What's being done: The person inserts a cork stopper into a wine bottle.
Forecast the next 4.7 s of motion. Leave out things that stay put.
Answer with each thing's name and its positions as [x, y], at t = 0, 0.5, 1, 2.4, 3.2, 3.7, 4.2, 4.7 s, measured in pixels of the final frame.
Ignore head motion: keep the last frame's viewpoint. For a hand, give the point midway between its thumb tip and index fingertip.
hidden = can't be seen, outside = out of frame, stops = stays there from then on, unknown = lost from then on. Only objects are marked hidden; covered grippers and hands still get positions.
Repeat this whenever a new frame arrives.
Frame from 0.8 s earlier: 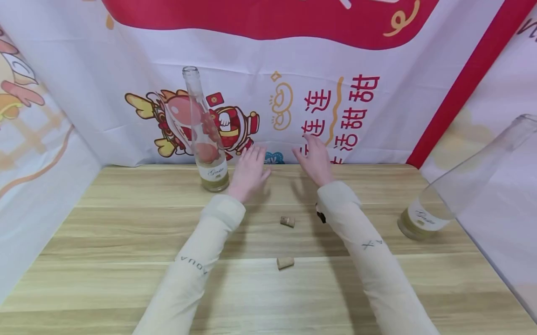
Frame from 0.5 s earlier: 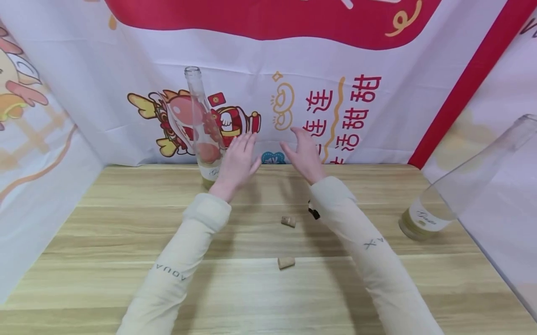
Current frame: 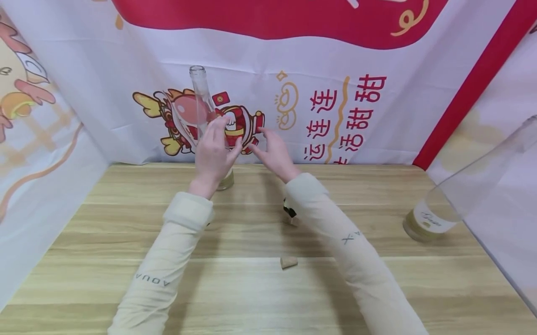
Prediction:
clear glass wine bottle: [211, 133] [211, 133] [211, 134] [221, 154] [238, 185] [242, 198] [244, 200] [245, 201]
left hand: [231, 127] [205, 120] [207, 120] [219, 145] [237, 179] [243, 195] [244, 201] [245, 202]
right hand: [251, 137] [225, 144] [219, 150] [223, 170] [237, 205] [241, 218] [247, 220] [276, 210]

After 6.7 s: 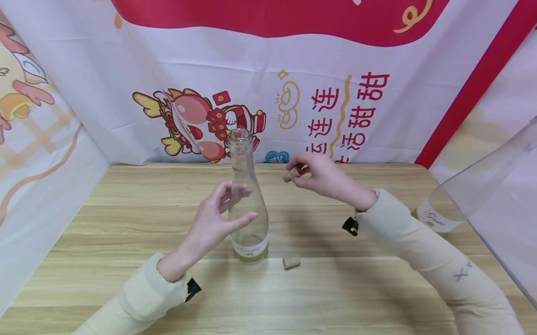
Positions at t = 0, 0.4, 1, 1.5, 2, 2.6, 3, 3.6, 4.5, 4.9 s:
tan cork stopper: [290, 175] [288, 157] [282, 126] [262, 103] [239, 118] [238, 129] stops
right hand: [286, 176] [283, 157] [274, 122] [256, 100] [233, 115] [232, 131] [232, 134] [235, 135] [261, 200] [258, 217]

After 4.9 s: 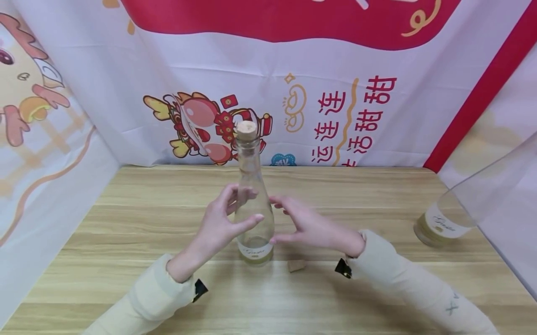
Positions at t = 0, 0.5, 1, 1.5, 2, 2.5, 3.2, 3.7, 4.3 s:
clear glass wine bottle: [253, 203] [253, 203] [248, 197] [230, 164] [221, 133] [218, 129] [215, 133] stops
tan cork stopper: [247, 133] [247, 133] [241, 129] [219, 89] [211, 57] [210, 62] [204, 69] stops
left hand: [253, 201] [254, 202] [248, 197] [230, 159] [218, 124] [214, 119] [210, 122] [209, 140] [224, 196]
right hand: [264, 219] [254, 233] [252, 230] [234, 200] [222, 163] [220, 157] [221, 159] [232, 171] [267, 198]

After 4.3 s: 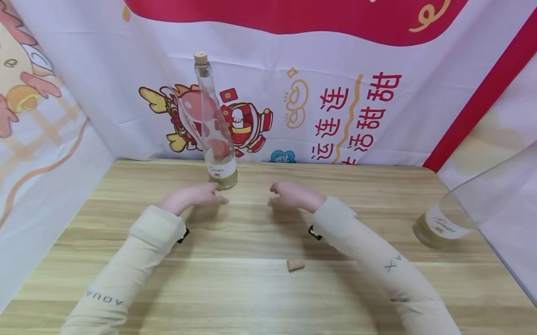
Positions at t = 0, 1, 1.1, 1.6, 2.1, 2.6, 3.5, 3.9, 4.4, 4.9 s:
clear glass wine bottle: [481, 193] [481, 193] [481, 193] [481, 193] [481, 193] [481, 193] [470, 187] [446, 174] [402, 165] [355, 168]
left hand: [222, 193] [289, 207] [297, 209] [345, 218] [385, 211] [419, 207] [427, 207] [411, 200] [374, 194] [337, 197]
right hand: [266, 196] [336, 224] [343, 227] [389, 221] [466, 181] [525, 161] [480, 156] [450, 144] [400, 136] [350, 142]

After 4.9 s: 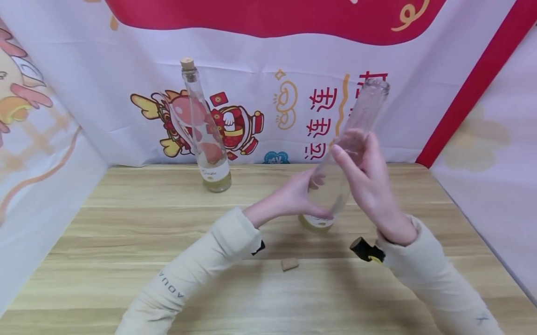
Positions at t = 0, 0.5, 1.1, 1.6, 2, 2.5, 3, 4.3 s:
clear glass wine bottle: [340, 166] [310, 174] [297, 182] stops
tan cork stopper: [289, 264] [289, 264] [289, 264] [289, 264] [289, 264] [289, 264] [284, 264] [310, 209]
left hand: [326, 195] [304, 199] [292, 209] [290, 208] stops
right hand: [334, 141] [301, 151] [285, 163] [283, 174] [298, 212] [294, 251] [283, 266] [302, 210]

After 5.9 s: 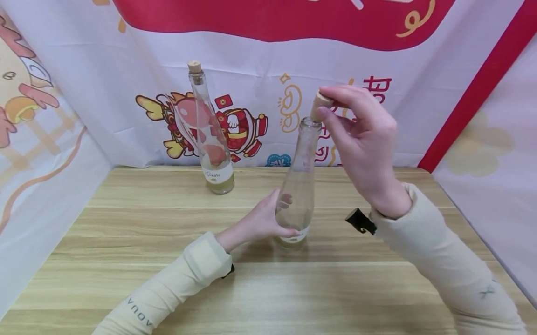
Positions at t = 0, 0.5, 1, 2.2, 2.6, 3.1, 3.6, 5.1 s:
clear glass wine bottle: [299, 187] [299, 187] [299, 187] [299, 187] [299, 187] [318, 184] [381, 176] [510, 225]
tan cork stopper: [321, 107] [315, 111] [311, 116] [312, 116] [312, 116] [340, 111] [427, 96] hidden
left hand: [291, 214] [292, 213] [291, 214] [292, 213] [293, 212] [309, 212] [361, 208] [464, 237]
right hand: [315, 103] [307, 106] [304, 115] [295, 165] [287, 178] [308, 173] [370, 165] [503, 201]

